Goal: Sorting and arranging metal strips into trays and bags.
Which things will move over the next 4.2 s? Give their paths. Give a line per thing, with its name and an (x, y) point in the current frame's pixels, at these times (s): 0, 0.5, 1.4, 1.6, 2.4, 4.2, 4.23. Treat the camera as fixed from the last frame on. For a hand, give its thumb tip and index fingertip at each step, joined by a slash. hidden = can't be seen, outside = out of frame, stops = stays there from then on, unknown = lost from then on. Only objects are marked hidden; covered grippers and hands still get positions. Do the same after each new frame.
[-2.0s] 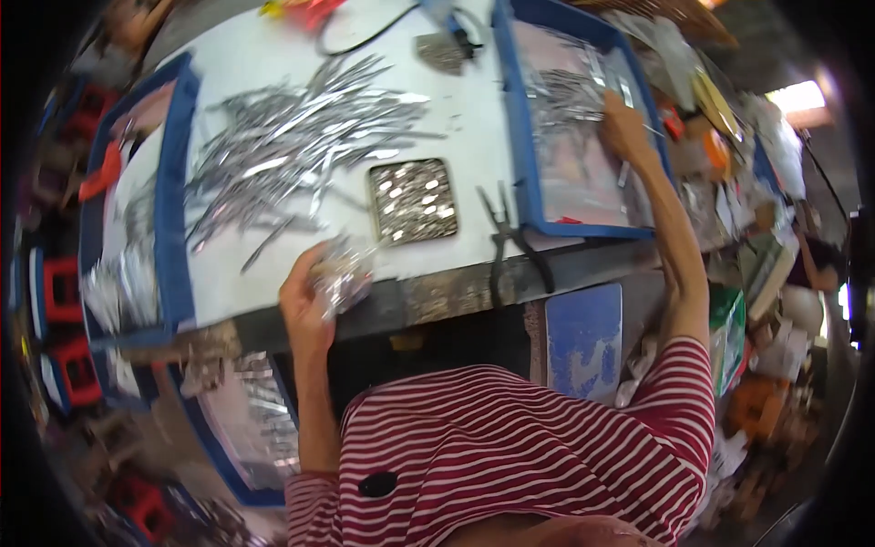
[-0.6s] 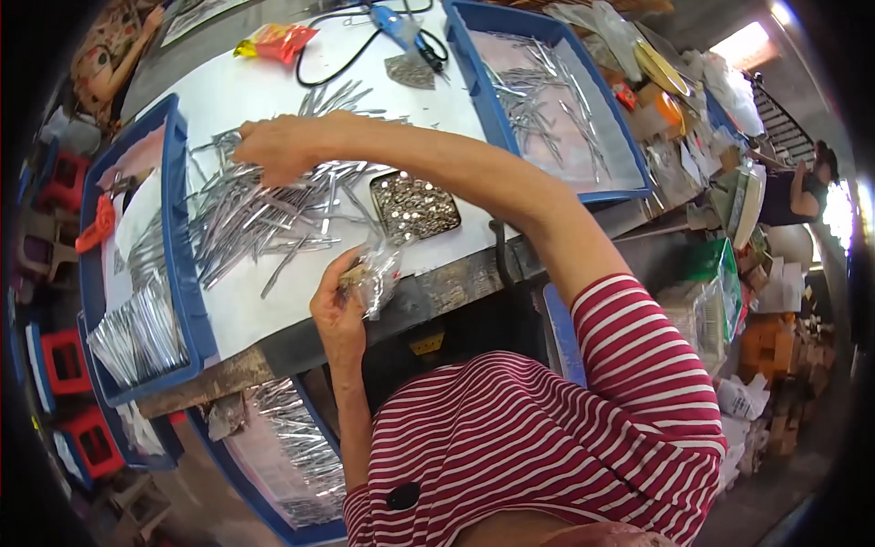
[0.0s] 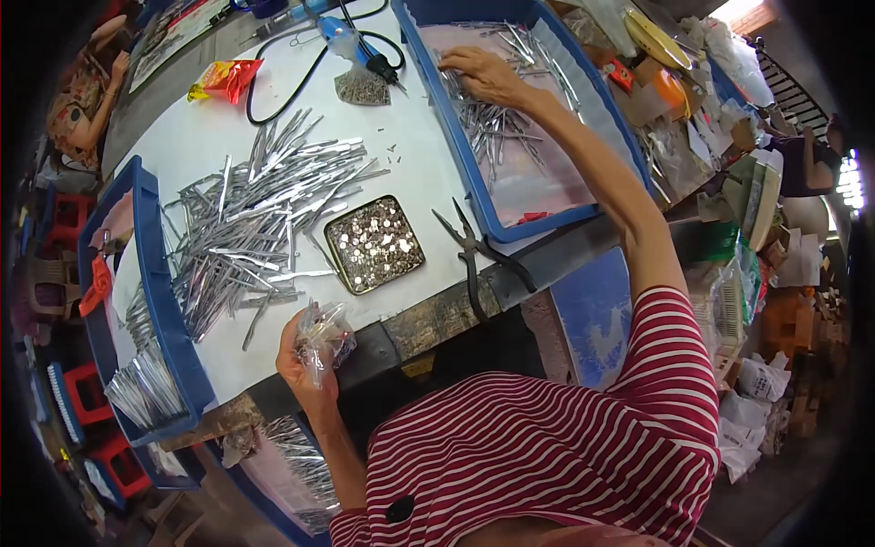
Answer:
small clear plastic bag with contents: (323, 339) (322, 339) (321, 339) (322, 338) (322, 338) (339, 322) (339, 323)
second bunch of metal strips: (488, 120) (488, 120) (488, 119) (488, 122) (488, 125) (518, 137) (521, 136)
right hand: (465, 75)/(443, 66) (478, 79)/(462, 75) (526, 144)/(473, 82) (531, 152)/(475, 86) (518, 129)/(473, 94) (546, 137)/(537, 123) (552, 135)/(544, 120)

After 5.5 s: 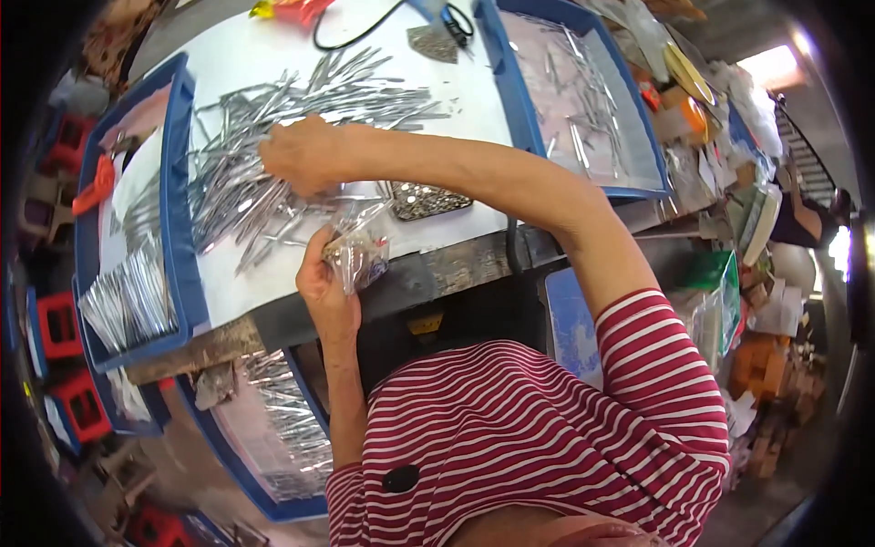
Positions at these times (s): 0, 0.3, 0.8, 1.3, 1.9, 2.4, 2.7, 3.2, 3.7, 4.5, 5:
blue plastic tray: (571, 103) (571, 103) (571, 103) (563, 101) (581, 94) (587, 89) (585, 92) (572, 112) stops
translucent white liner sheet: (577, 116) (577, 116) (577, 116) (577, 116) (589, 102) (593, 99) (592, 100) (581, 122) stops
left hand: (352, 257)/(329, 226) (357, 257)/(334, 224) (351, 259)/(330, 225) (352, 259)/(333, 228) (356, 263)/(332, 226) (361, 260)/(347, 226) (356, 261)/(343, 229) (357, 260)/(337, 225) (353, 264)/(332, 227) (358, 263)/(338, 230) (364, 263)/(343, 231)
right hand: (294, 176)/(284, 162) (276, 185)/(273, 155) (600, 110)/(606, 112) (631, 113)/(644, 104) (655, 91)/(668, 99) (667, 77)/(680, 81) (663, 88)/(676, 93) (636, 122)/(645, 123) (571, 141)/(577, 132) (562, 130)/(563, 122) (551, 94)/(542, 74)

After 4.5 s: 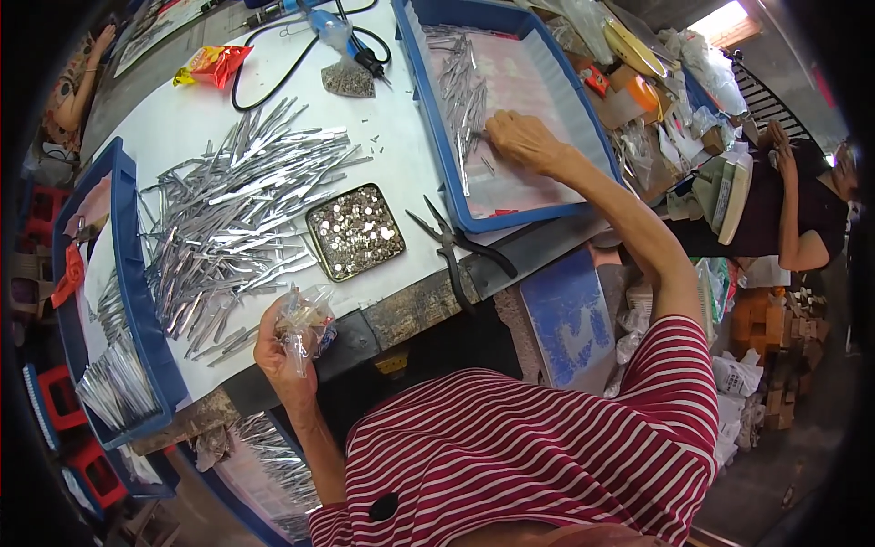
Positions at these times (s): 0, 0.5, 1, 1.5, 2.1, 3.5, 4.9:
third bunch of metal strips: (461, 82) (462, 80) (466, 84) (449, 83) (451, 83) (529, 96) hidden
left hand: (303, 330)/(282, 297) (307, 330)/(286, 299) (311, 328)/(289, 298) (296, 331)/(284, 295) (297, 329)/(277, 295) (315, 325)/(304, 295) (306, 336)/(289, 299)
right hand: (501, 141)/(500, 133) (485, 104)/(471, 85) (494, 86)/(498, 79) (438, 73)/(470, 67) (436, 83)/(457, 72) (515, 63)/(515, 65) (427, 22)/(421, 14)

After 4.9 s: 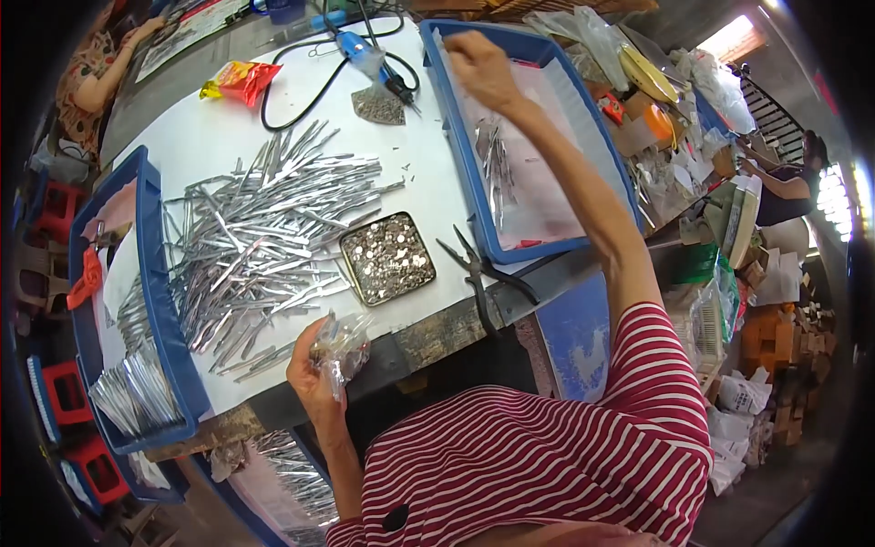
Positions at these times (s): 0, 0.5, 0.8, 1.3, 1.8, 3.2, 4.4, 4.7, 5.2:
small clear plastic bag with contents: (342, 350) (331, 358) stops
right hand: (455, 52)/(449, 44) (491, 77)/(482, 67) (508, 63)/(502, 53) (500, 63)/(498, 61) (497, 64)/(496, 60) (494, 78)/(476, 58) (473, 81)/(443, 52) (471, 75)/(449, 50) (471, 77)/(454, 56)

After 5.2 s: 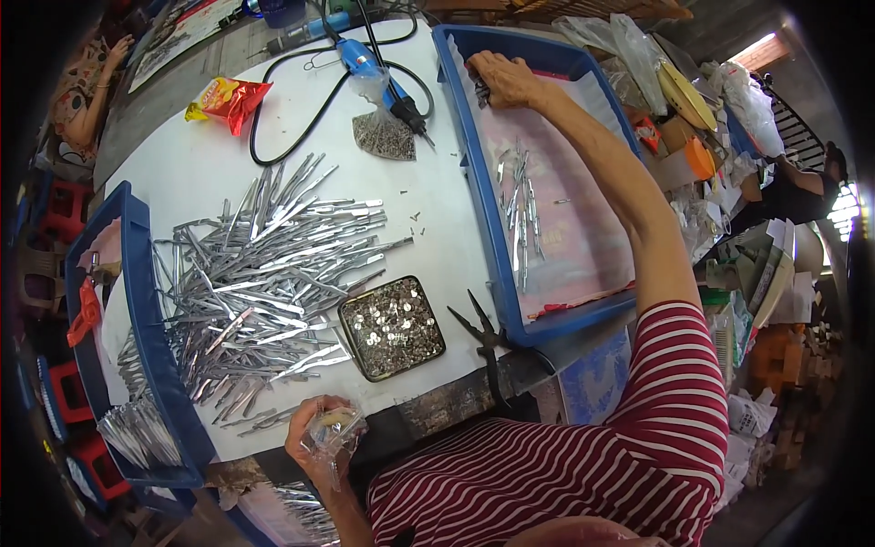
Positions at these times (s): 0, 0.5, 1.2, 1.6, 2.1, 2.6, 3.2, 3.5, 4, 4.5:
fourth bunch of metal strips: (481, 86) (482, 93) (488, 96) (513, 57) (258, 228) hidden hidden hidden hidden hidden
right hand: (494, 93)/(475, 66) (498, 94)/(486, 83) (505, 96)/(504, 87) (534, 70)/(535, 62) (276, 237)/(274, 227) (247, 264)/(235, 240) (500, 69)/(499, 66) (496, 65)/(495, 63) (496, 73)/(497, 64) (497, 73)/(496, 65)

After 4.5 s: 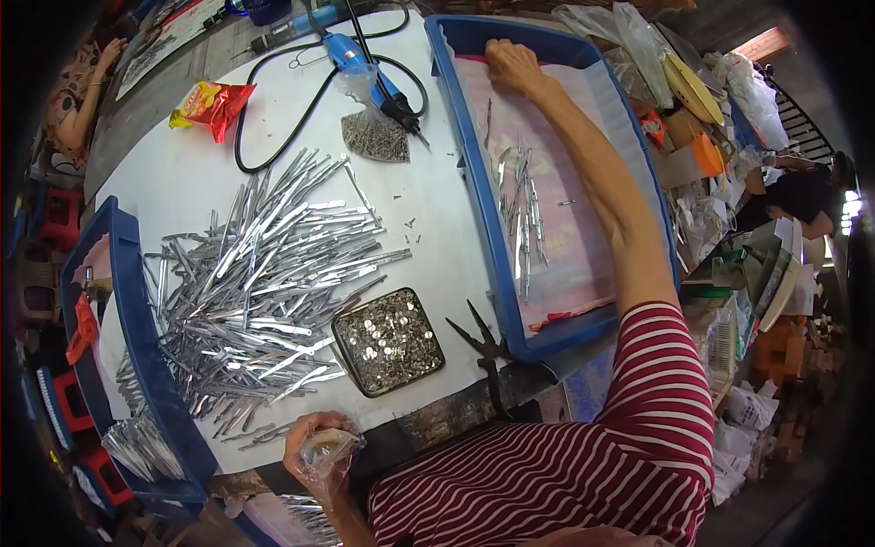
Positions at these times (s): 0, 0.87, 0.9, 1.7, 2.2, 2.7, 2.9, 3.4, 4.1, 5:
small clear plastic bag with contents: (330, 450) (332, 446) (332, 444) (334, 445) (334, 443) (331, 434) (333, 428) (328, 432) (320, 429) (328, 443)
translucent white liner sheet: (558, 194) (558, 194) (558, 194) (558, 194) (558, 194) (558, 194) (558, 194) (558, 194) (558, 194) (591, 199)
left hand: (341, 443)/(313, 416) (340, 438)/(316, 413) (340, 438)/(315, 412) (336, 453)/(314, 410) (334, 448)/(311, 406) (329, 439)/(309, 405) (332, 431)/(306, 393) (328, 437)/(304, 399) (325, 440)/(295, 398) (334, 448)/(302, 408)
right hand: (495, 65)/(494, 56) (528, 56)/(520, 65) (520, 61)/(515, 70) (500, 85)/(505, 87) (524, 100)/(520, 104) (557, 119)/(549, 123) (553, 124)/(545, 126) (546, 153)/(542, 155) (659, 150)/(658, 147) (609, 74)/(606, 74)

